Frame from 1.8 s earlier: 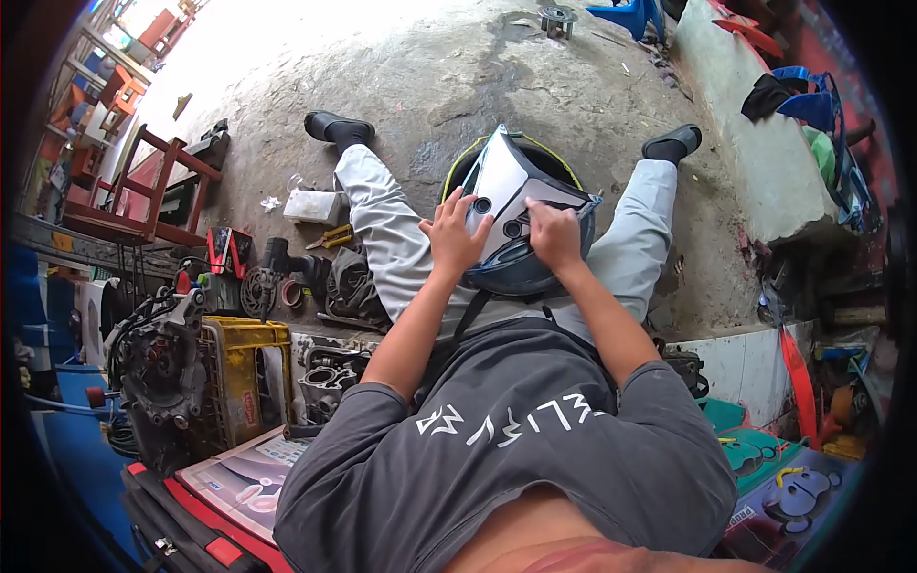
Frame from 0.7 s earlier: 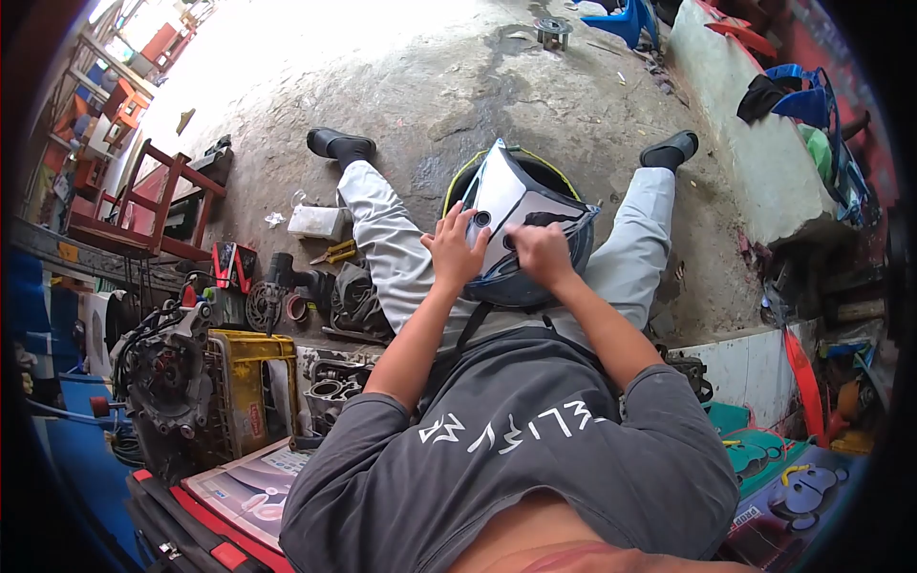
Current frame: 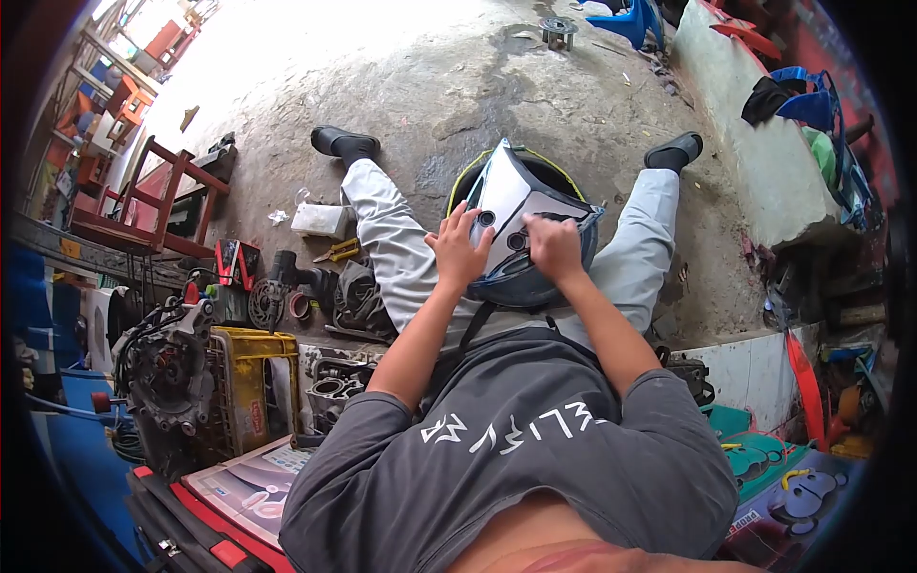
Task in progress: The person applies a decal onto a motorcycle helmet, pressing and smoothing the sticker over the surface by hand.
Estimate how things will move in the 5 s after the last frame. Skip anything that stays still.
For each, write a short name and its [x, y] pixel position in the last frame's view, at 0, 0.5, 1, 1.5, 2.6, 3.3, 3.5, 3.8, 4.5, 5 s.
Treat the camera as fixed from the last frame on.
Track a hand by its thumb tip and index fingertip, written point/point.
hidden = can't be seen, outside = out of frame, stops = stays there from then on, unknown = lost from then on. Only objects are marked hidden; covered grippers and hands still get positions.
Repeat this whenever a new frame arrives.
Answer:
right hand: [530, 227]/[526, 219] [518, 248]/[514, 239] [524, 245]/[520, 239] [512, 244]/[507, 236] [525, 235]/[519, 229] [510, 246]/[505, 240] [522, 231]/[517, 222] [529, 223]/[524, 215] [530, 230]/[525, 217] [528, 231]/[522, 220]

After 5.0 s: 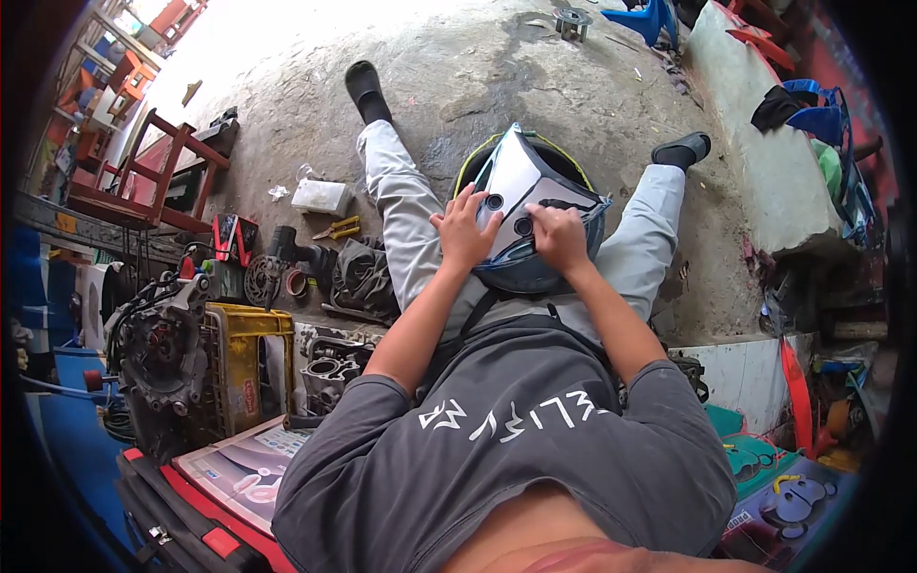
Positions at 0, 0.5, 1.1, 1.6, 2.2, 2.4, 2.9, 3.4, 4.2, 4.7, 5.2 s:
right hand: [536, 217]/[531, 206] [549, 202]/[544, 188] [532, 219]/[527, 207] [541, 201]/[534, 190] [533, 217]/[527, 206] [535, 216]/[527, 205] [539, 213]/[532, 201] [541, 208]/[534, 199] [528, 230]/[517, 221] [552, 210]/[547, 196] [550, 223]/[544, 209]

